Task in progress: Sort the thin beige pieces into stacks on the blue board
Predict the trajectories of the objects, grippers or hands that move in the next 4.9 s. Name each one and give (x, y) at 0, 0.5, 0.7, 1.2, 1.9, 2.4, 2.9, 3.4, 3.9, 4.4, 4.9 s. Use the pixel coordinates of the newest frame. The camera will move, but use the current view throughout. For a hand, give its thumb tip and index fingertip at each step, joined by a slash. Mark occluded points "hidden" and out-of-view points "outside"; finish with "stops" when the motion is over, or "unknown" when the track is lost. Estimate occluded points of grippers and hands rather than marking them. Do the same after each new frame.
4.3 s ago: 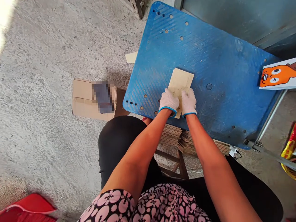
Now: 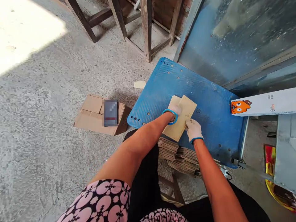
thin beige rectangular sheet: (181, 118) (179, 114) (179, 114) (177, 114) stops
right hand: (186, 119)/(184, 119) (181, 116)/(180, 118) (181, 116)/(179, 117) (184, 115)/(182, 118) (178, 154)/(177, 156) (172, 165)/(172, 157) (169, 169)/(171, 157) (169, 169)/(171, 157) stops

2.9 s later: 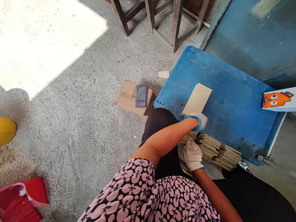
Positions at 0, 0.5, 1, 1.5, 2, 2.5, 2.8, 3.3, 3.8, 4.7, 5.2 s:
thin beige rectangular sheet: hidden hidden hidden hidden hidden (181, 147) (181, 146) (200, 140) (222, 113) (210, 95) (203, 96)
left hand: (203, 127)/(202, 126) (204, 124)/(203, 123) (203, 122)/(203, 121) (204, 123)/(202, 120) (203, 124)/(202, 121) (201, 124)/(200, 122) (201, 124)/(201, 123) (209, 119)/(205, 119) (213, 105)/(209, 112) unknown
right hand: (187, 149)/(189, 140) (186, 149)/(188, 140) (185, 149)/(188, 140) (185, 148)/(188, 139) (184, 149)/(187, 139) (183, 149)/(183, 146) (181, 149)/(180, 147) (208, 140)/(206, 141) (237, 106)/(235, 106) (209, 101)/(206, 101) (200, 101)/(200, 101)

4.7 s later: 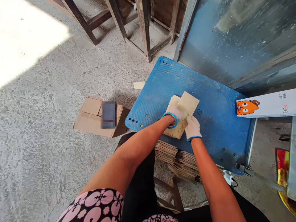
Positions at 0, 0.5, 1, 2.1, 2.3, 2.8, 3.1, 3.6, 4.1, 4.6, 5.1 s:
thin beige rectangular sheet: (185, 113) (178, 112) (177, 112) (174, 119) (174, 119) (174, 119) (174, 119) (174, 119) (174, 119) hidden hidden
thin beige rectangular sheet: hidden hidden hidden hidden hidden (158, 169) (168, 163) (192, 147) (186, 124) (175, 114) (173, 114)
right hand: (187, 116)/(184, 115) (179, 115)/(179, 115) (177, 117)/(180, 115) (174, 166)/(175, 162) (173, 165)/(175, 162) (161, 181)/(163, 180) unknown

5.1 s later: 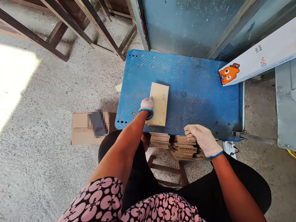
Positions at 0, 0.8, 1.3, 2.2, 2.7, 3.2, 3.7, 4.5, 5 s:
thin beige rectangular sheet: (158, 104) (160, 105) (154, 118) stops
left hand: (151, 98)/(152, 102) (160, 101)/(159, 102) (194, 181)/(192, 168) outside/(208, 221) (202, 208)/(198, 187) unknown
right hand: (188, 127)/(185, 130) (197, 117)/(186, 124) (217, 136)/(191, 123) (202, 178)/(204, 146) unknown

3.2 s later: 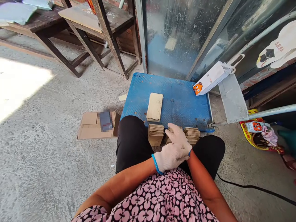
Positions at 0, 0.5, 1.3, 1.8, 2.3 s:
right hand: (167, 131)/(167, 127) (170, 134)/(170, 131) (156, 142)/(154, 144) (151, 137)/(152, 139) (156, 131)/(155, 126)

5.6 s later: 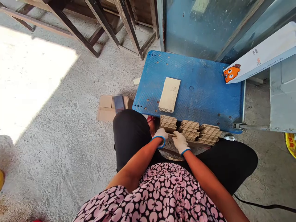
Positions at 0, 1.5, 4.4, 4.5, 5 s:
thin beige rectangular sheet: (170, 138) (175, 96) (168, 91) stops
left hand: (168, 136)/(165, 134) (171, 90)/(173, 92) (164, 92)/(159, 88) (165, 92)/(161, 87) (168, 100)/(168, 96)
right hand: (174, 138)/(172, 134) (189, 80)/(190, 83) (181, 118)/(182, 118) (180, 125)/(180, 124) (175, 136)/(176, 128)

